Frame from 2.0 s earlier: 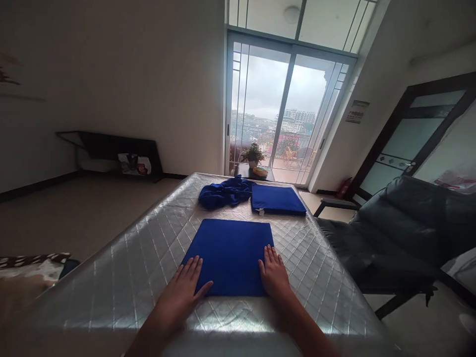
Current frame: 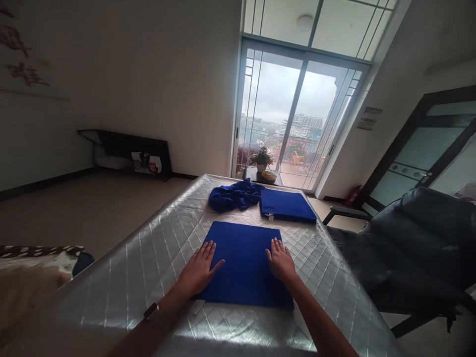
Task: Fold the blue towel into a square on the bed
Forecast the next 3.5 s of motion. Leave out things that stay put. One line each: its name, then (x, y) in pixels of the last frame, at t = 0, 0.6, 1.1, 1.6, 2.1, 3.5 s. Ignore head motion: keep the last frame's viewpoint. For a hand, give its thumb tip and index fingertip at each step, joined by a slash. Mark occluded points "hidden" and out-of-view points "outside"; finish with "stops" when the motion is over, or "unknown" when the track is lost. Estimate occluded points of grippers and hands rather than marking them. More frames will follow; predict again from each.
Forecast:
left hand: (223, 263)/(216, 245) (216, 258)/(210, 243) (275, 256)/(269, 241) (245, 246)/(238, 233) (227, 242)/(218, 230) (280, 242)/(277, 232)
right hand: (268, 251)/(273, 242) (270, 251)/(273, 241) (271, 253)/(273, 241) (270, 252)/(273, 241) (270, 249)/(274, 239) (270, 242)/(272, 230)

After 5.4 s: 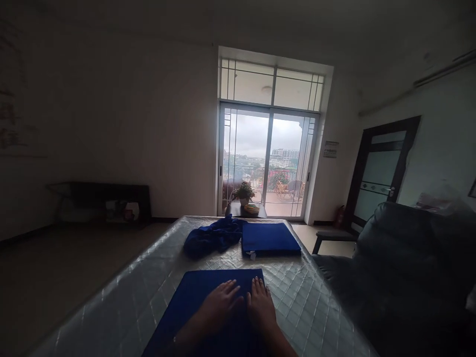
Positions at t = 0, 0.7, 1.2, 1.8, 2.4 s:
left hand: (239, 296)/(242, 284) (196, 303)/(191, 287) (185, 305)/(179, 289) (229, 341)/(232, 308) (197, 350)/(201, 318)
right hand: (251, 294)/(252, 280) (250, 294)/(253, 280) (246, 303)/(244, 289) (250, 345)/(256, 319) (250, 346)/(256, 319)

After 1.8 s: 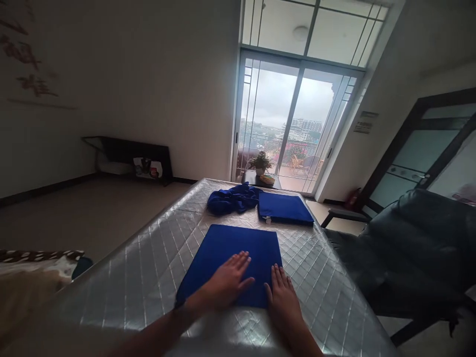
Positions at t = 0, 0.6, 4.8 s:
blue towel: (234, 260) (234, 260) (285, 203)
left hand: (252, 279)/(252, 257) (225, 279)/(227, 260) (252, 167)/(256, 169)
right hand: (267, 284)/(272, 268) (267, 285)/(272, 268) (332, 176)/(328, 179)

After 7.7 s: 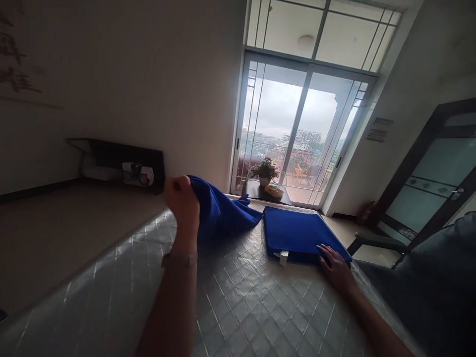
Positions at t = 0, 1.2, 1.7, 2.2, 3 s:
blue towel: (208, 210) hidden (248, 294) (249, 300) (236, 351)
blue towel: (244, 213) (213, 232) (210, 235) (213, 231) (221, 220)
left hand: (186, 173)/(187, 183) (219, 196)/(209, 197) (216, 245)/(216, 235) unknown

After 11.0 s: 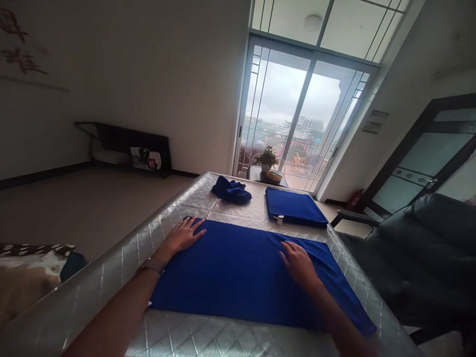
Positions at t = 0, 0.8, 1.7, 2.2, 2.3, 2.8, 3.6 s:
left hand: (206, 231)/(203, 220) (203, 230)/(201, 219) (201, 228)/(194, 217) stops
right hand: (281, 252)/(282, 242) (310, 250)/(312, 241) (266, 242)/(269, 233) (270, 242)/(274, 233) (283, 244)/(286, 235) (313, 250)/(319, 242) (318, 250)/(319, 242)

